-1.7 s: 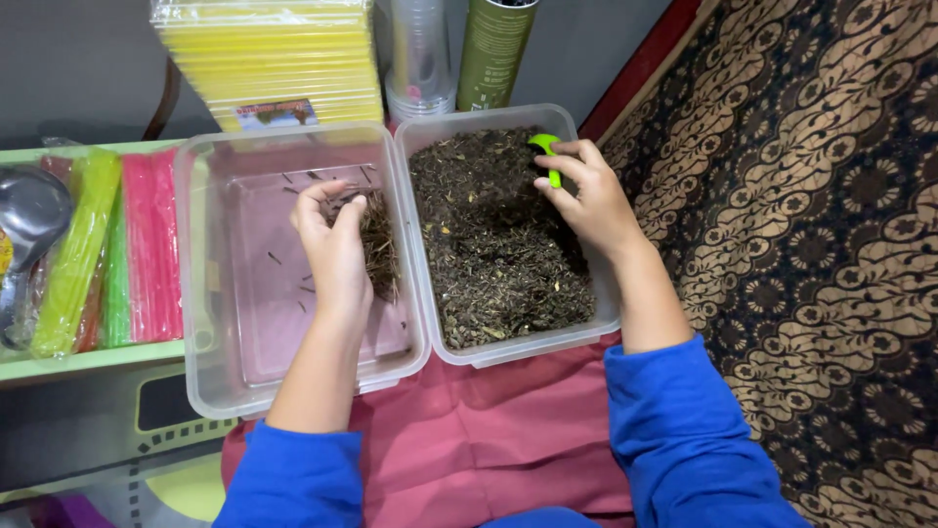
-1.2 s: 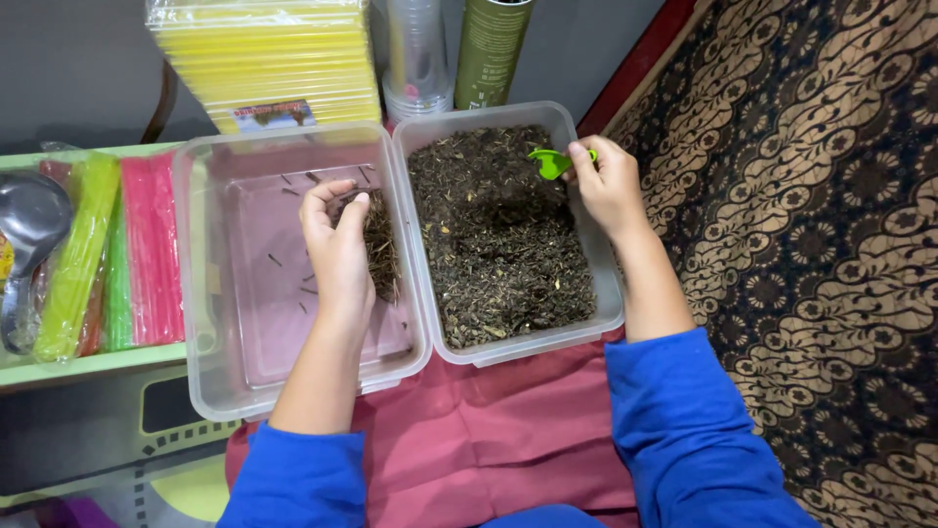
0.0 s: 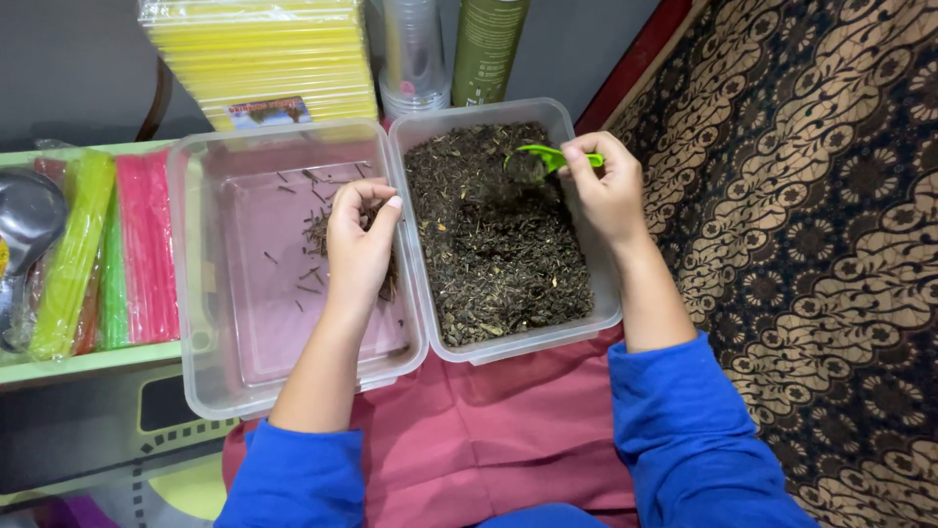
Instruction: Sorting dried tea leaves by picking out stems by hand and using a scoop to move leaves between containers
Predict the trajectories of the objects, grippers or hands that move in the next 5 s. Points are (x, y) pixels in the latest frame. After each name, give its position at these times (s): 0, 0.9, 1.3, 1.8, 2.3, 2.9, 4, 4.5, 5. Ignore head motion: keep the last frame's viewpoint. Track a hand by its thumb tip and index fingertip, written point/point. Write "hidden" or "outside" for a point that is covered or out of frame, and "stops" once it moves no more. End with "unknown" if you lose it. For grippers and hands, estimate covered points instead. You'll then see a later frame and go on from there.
green plastic scoop: (555, 157) (525, 175) (529, 178) (530, 180) (516, 205) (514, 209) (515, 204) (528, 145) (494, 136)
left hand: (396, 203)/(392, 193) (398, 203)/(394, 194) (398, 204)/(394, 196) (405, 206)/(405, 195) (458, 246)/(467, 237) (458, 249)/(461, 242) (452, 245)/(453, 244) (366, 196)/(358, 181) (365, 197)/(348, 180)
right hand: (568, 145)/(565, 150) (544, 168)/(533, 161) (550, 161)/(541, 156) (559, 153)/(549, 152) (542, 171)/(534, 173) (538, 174)/(529, 176) (540, 171)/(531, 172) (536, 166)/(524, 142) (505, 148)/(496, 132)

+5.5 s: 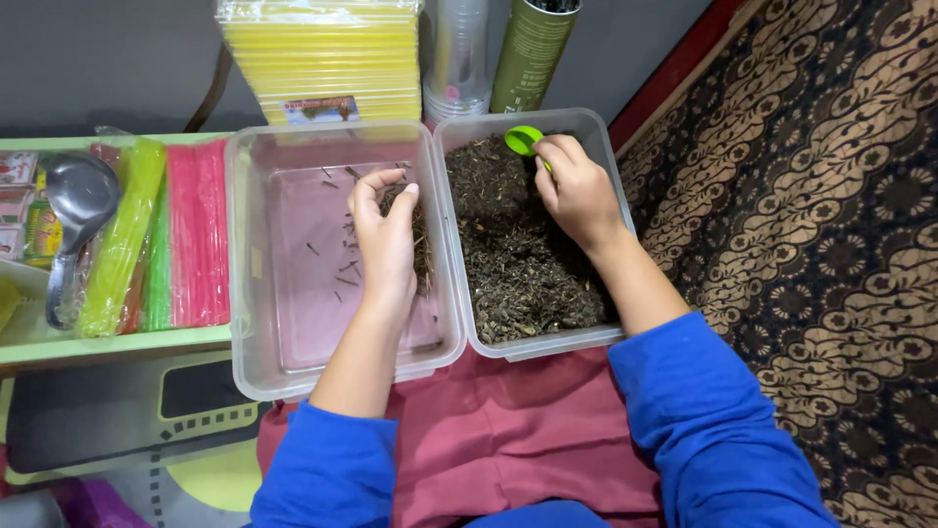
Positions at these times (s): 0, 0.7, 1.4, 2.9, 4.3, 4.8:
green plastic scoop: (531, 145) (535, 156) (564, 199) (566, 190) (584, 198) (579, 211)
left hand: (413, 193)/(399, 177) (413, 194)/(404, 178) (486, 222)/(486, 214) (497, 234)/(485, 225) (469, 263)/(465, 217) (474, 264)/(469, 216)
right hand: (536, 159)/(530, 145) (556, 156)/(543, 149) (601, 169)/(587, 173) (580, 195)/(570, 190) (600, 194)/(593, 187) (605, 191)/(603, 186)

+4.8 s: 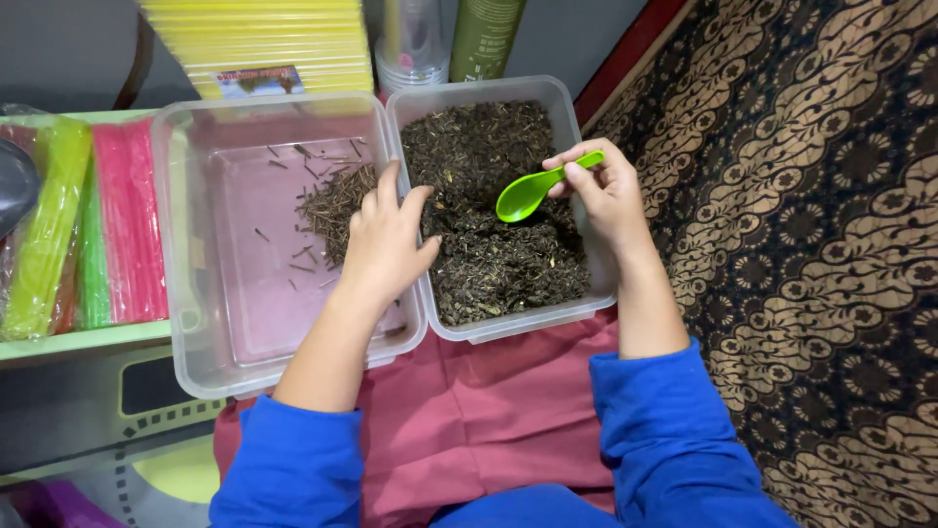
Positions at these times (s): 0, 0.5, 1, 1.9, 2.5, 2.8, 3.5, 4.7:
green plastic scoop: (542, 185) (543, 185) (542, 192) (530, 196) (514, 203) (527, 197) (520, 197) (516, 204)
left hand: (434, 245)/(427, 193) (434, 244)/(425, 194) (434, 243)/(425, 193) (444, 233)/(448, 195) (466, 251)/(472, 235) (470, 237)/(475, 231) (351, 170)/(347, 143) (374, 168)/(369, 153)
right hand: (568, 163)/(566, 157) (565, 168)/(559, 162) (565, 175)/(558, 172) (549, 163)/(542, 162) (545, 166)/(538, 166) (561, 161)/(553, 162) (537, 186)/(520, 187) (537, 171)/(521, 172)

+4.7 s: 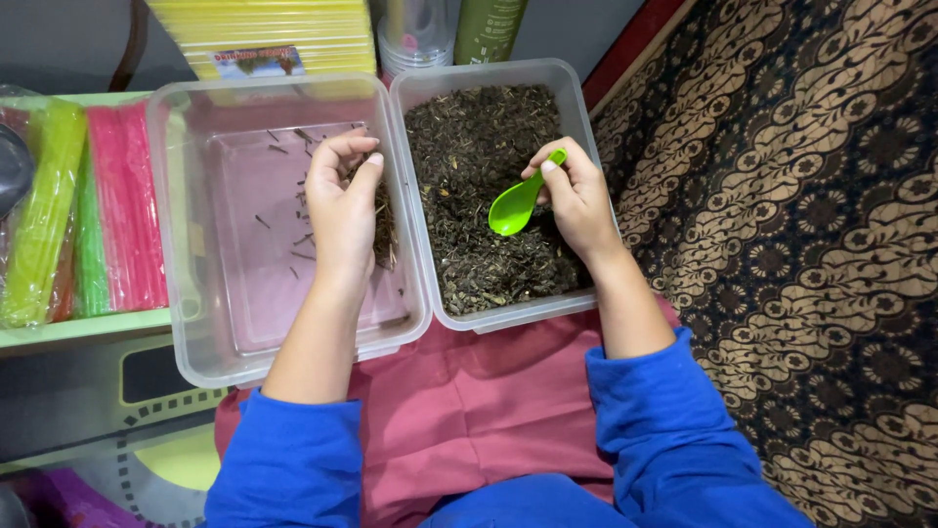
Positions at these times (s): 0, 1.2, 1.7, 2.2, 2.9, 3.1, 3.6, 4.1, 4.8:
green plastic scoop: (525, 197) (528, 192) (525, 170) (515, 206) (520, 204) (519, 205) (515, 202) (519, 201) (524, 176)
left hand: (380, 158)/(374, 143) (462, 222)/(465, 211) (461, 232)/(456, 226) (466, 249)/(463, 241) (468, 254)/(473, 233) (478, 265)/(486, 239) (455, 246)/(464, 234) (456, 231)/(462, 233) (465, 231)/(461, 231)
right hand: (546, 163)/(530, 163) (565, 147)/(550, 149) (535, 181)/(527, 190) (533, 182)/(518, 176) (540, 170)/(533, 163) (538, 169)/(533, 163) (538, 168)/(533, 165) (544, 163)/(541, 159) (553, 159)/(550, 157)

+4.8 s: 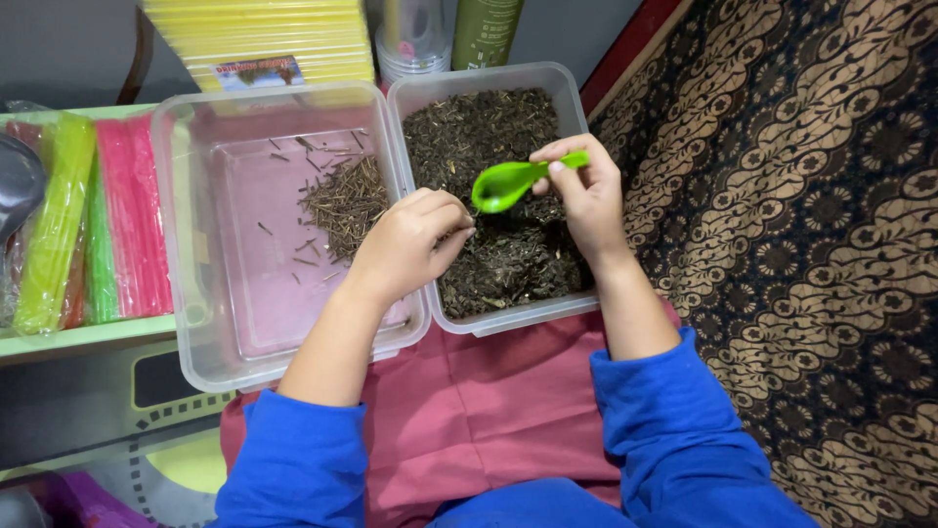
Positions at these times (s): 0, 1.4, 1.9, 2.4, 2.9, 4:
green plastic scoop: (523, 177) (530, 188) (554, 157) (507, 191) (511, 197) (526, 196)
left hand: (466, 233)/(461, 233) (377, 163)/(361, 150) (372, 163)/(357, 152) (375, 163)/(365, 153) (383, 165)/(373, 155) (469, 230)/(475, 221)
right hand: (552, 160)/(548, 158) (550, 155)/(551, 159) (567, 155)/(551, 150) (532, 179)/(514, 180) (530, 178)/(515, 175) (560, 166)/(555, 162)

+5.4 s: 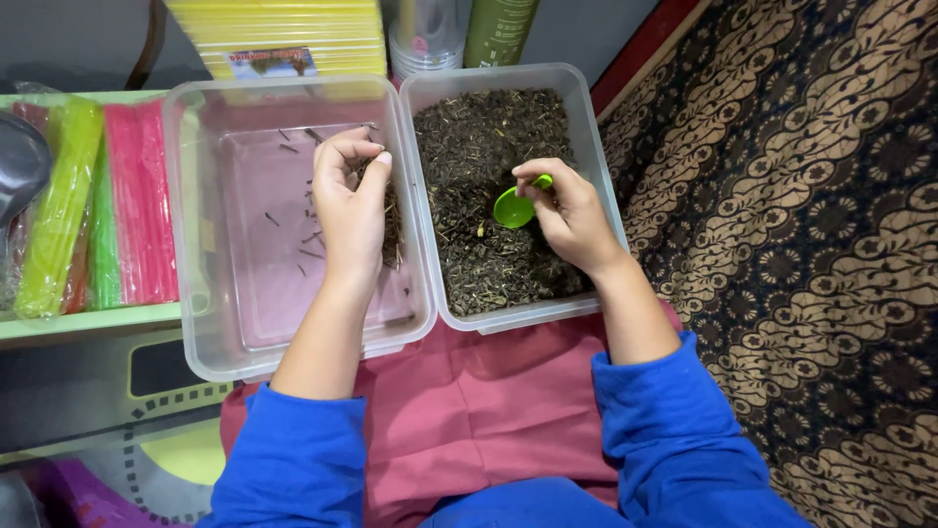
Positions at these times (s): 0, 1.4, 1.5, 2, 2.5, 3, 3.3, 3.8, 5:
green plastic scoop: (520, 202) (536, 184) (540, 179) (547, 193) (552, 193) (536, 193) (536, 193) (536, 193) (537, 217)
left hand: (386, 160)/(377, 154) (423, 168)/(416, 162) (421, 168)/(415, 163) (421, 168)/(415, 165) (424, 174)/(419, 168) (425, 175)/(422, 170) (428, 175)/(426, 170) stops
right hand: (526, 185)/(515, 174) (551, 199)/(533, 205) (553, 196)/(538, 199) (554, 189)/(533, 188) (570, 169)/(556, 166) (596, 157)/(599, 132) (579, 166)/(568, 146) (592, 168)/(563, 147) (532, 200)/(521, 164)

